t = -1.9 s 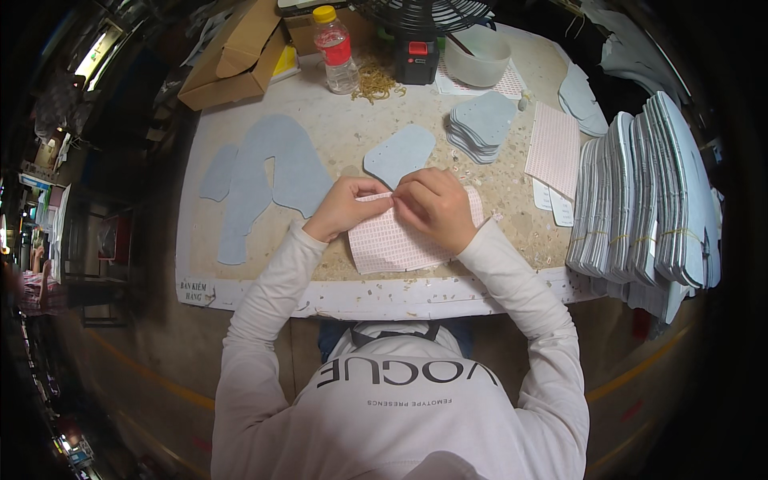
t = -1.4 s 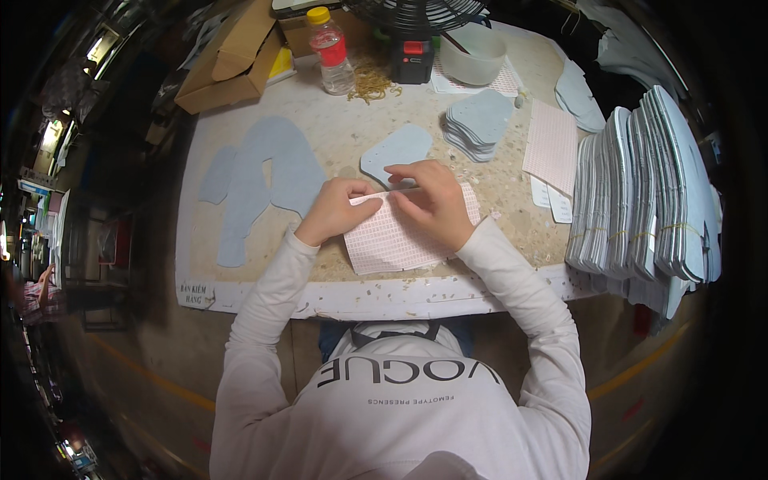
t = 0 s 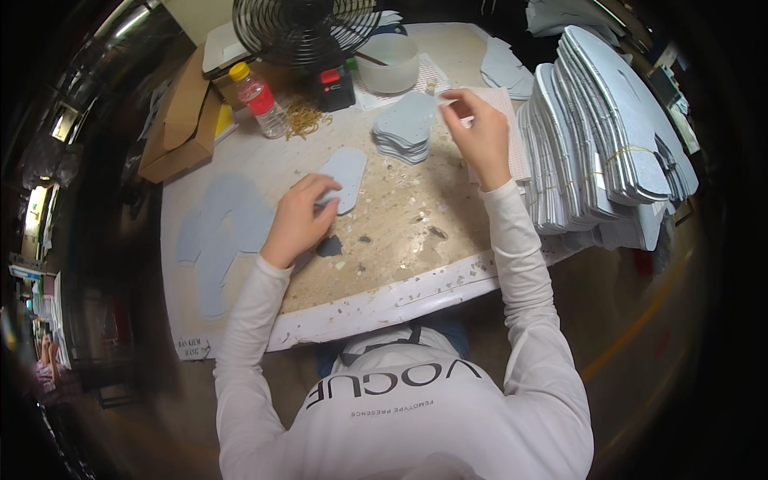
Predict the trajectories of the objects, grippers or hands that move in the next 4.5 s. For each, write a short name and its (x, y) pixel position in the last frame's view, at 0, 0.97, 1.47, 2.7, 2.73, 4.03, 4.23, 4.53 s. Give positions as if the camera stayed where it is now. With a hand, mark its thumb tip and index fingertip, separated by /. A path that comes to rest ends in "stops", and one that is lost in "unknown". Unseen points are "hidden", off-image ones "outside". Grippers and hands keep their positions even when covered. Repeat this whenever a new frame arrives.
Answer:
thick stack of light blue fabric pieces: (403, 126) (403, 126) (403, 126) (405, 132) (404, 132) (317, 163) stops
left hand: (335, 201)/(336, 187) (353, 186)/(347, 168) (354, 187)/(349, 170) (350, 193)/(349, 182) (349, 193)/(347, 182) (318, 174)/(272, 130) (326, 179)/(284, 136) (327, 174)/(279, 136)
right hand: (442, 112)/(447, 100) (368, 169)/(370, 167) (370, 166)/(369, 155) (406, 111)/(427, 105) (406, 114)/(427, 107) (345, 119)/(337, 112) (358, 112)/(342, 113) (345, 122)/(332, 121)

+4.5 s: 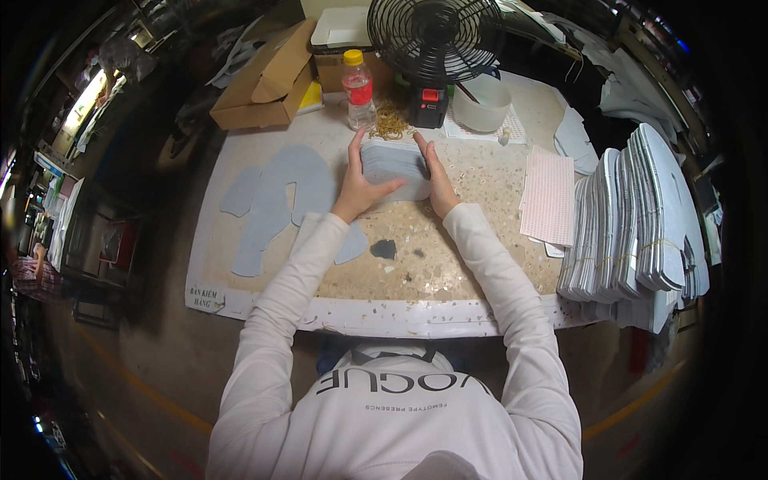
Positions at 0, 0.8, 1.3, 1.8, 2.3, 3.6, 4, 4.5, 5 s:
thick stack of light blue fabric pieces: (395, 172) (396, 169) (367, 147) (323, 132) (331, 136) (358, 145) (274, 125) (347, 150) (520, 220)
yellow rubber band: hidden hidden hidden hidden (402, 124) (356, 158) (275, 128) (354, 160) (495, 236)
left hand: (401, 182)/(368, 131) (392, 188)/(376, 151) (350, 156)/(363, 150) (304, 144)/(331, 132) (308, 150)/(338, 137) (347, 149)/(359, 147) (254, 140)/(277, 126) (338, 157)/(335, 141) (453, 255)/(470, 216)
right hand: (432, 142)/(417, 136) (421, 137)/(422, 137) (408, 138)/(406, 129) (395, 142)/(398, 135) (403, 119)/(408, 118) (360, 194)/(341, 151) (415, 95)/(379, 90) (370, 137)/(387, 95) (541, 262)/(612, 191)

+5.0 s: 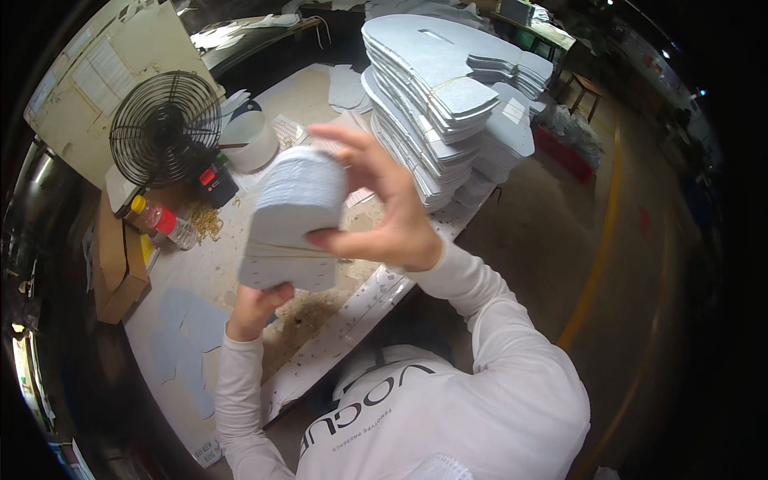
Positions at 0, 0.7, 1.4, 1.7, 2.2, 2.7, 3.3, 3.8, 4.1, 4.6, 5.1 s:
translucent plastic bowl: (248, 142) (248, 142) (245, 146) (269, 159) (270, 242) (271, 242) (286, 232) (289, 238) (278, 242) (269, 249) (269, 249)
dark red pen: (233, 146) (233, 146) (233, 146) (268, 169) hidden hidden hidden (274, 219) (270, 219) (259, 222) (320, 213)
left hand: (292, 284)/(284, 244) (344, 281)/(345, 272) (277, 261)/(281, 255) (262, 261)/(258, 252) (243, 261)/(227, 241) (240, 258)/(238, 243) (255, 256)/(237, 240) (262, 255)/(242, 239) (255, 255)/(235, 239) (237, 259)/(239, 252) (226, 271)/(232, 273)
right hand: (315, 241)/(316, 127) (531, 66)/(529, 71) (243, 145)/(237, 140) (287, 181)/(287, 182) (287, 288)/(282, 275) (238, 244)/(230, 241) (290, 250)/(283, 247) (270, 235)/(272, 228) (267, 235)/(269, 224) (252, 249)/(250, 233) (296, 267)/(278, 259)

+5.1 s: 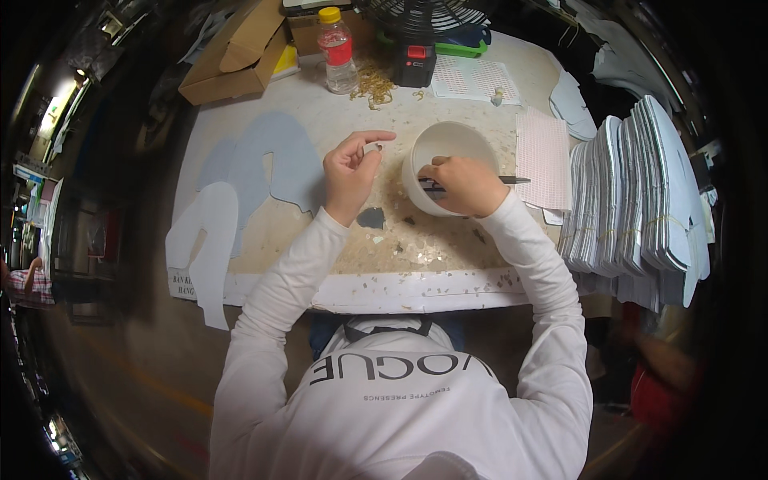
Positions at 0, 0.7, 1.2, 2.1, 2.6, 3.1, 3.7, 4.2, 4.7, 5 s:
translucent plastic bowl: (450, 168) (450, 168) (450, 168) (467, 65) (474, 77) stops
dark red pen: (494, 180) (488, 180) hidden hidden (475, 125) (463, 155) (457, 148) (444, 122) (431, 124) (455, 122)
small white paper label: hidden hidden (397, 135) (393, 151) stops
small white paper label: hidden hidden (406, 149) (379, 155) (421, 185) (415, 168) stops
left hand: (376, 148)/(381, 155) (387, 147)/(393, 166) (400, 160)/(400, 150) (378, 155)/(377, 136) (419, 197)/(421, 181) (413, 210)/(415, 179) (411, 208)/(414, 180) (398, 191)/(391, 163) (396, 192)/(390, 165) (385, 184)/(380, 157)
right hand: (433, 200)/(423, 178) (413, 192)/(405, 183) (411, 156)/(415, 135) (475, 81)/(462, 74) (459, 106)/(429, 123) (413, 147)/(426, 156) (415, 153)/(430, 162) (393, 132)/(413, 141) (390, 138)/(405, 143) (396, 118)/(411, 124)

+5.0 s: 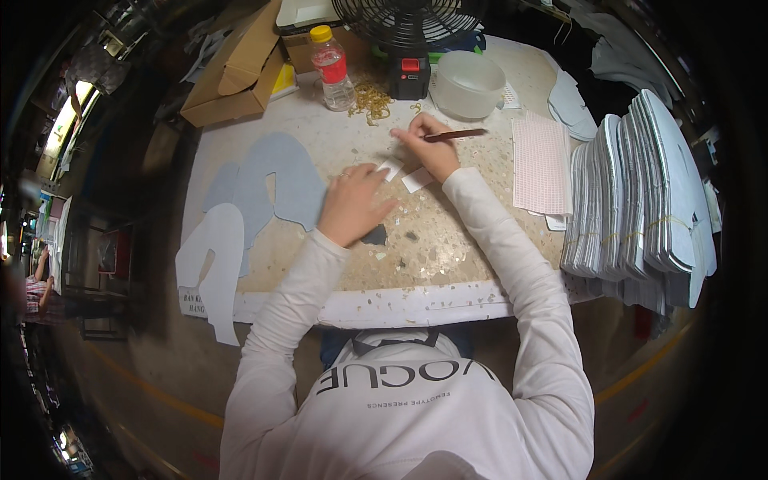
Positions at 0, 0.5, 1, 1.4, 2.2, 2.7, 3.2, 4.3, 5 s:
dark red pen: (451, 134) (458, 74) stops
white U-shaped shoe upper piece: (214, 256) (222, 251) (162, 257) (389, 252) (445, 217) (442, 217) (440, 216) (412, 164) (427, 162)
left hand: (387, 199)/(380, 173) (213, 231)/(204, 209) (132, 247)/(128, 244) (365, 184)/(376, 159) (406, 185)/(415, 170) (413, 187)/(424, 178) (406, 195)/(423, 177) (382, 154)/(390, 136) (368, 149)/(409, 144)
right hand: (393, 133)/(409, 138) (484, 87)/(492, 64) (446, 160)/(441, 153) (449, 152)/(440, 157) (462, 156)/(449, 150) (461, 156)/(446, 148) (462, 154)/(448, 147) (466, 140)/(449, 147) (491, 128)/(494, 142)

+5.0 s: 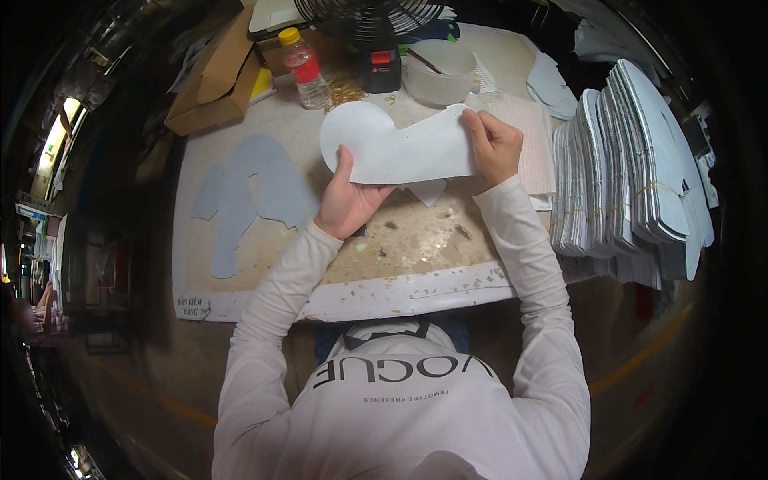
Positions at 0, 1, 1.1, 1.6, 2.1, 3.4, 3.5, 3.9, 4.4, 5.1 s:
white U-shaped shoe upper piece: (394, 149) (395, 151) (396, 148) (382, 148) (371, 160) (349, 171) (327, 165) (329, 217) (379, 190) (373, 190)
left hand: (340, 143)/(381, 134) (346, 149)/(365, 141) (346, 146)/(365, 138) (385, 167)/(378, 143) (385, 176)/(378, 148) (334, 155)/(325, 136) (290, 162)/(289, 125) (260, 214)/(282, 145) (343, 161)/(349, 141) (345, 180)/(336, 148)
right hand: (462, 111)/(468, 125) (450, 118)/(454, 124) (450, 116)/(456, 124) (408, 121)/(415, 127) (369, 143)/(382, 150) (379, 121)/(380, 125) (400, 145)/(405, 125) (390, 187)/(393, 169) (373, 167)/(364, 151) (434, 109)/(436, 100)

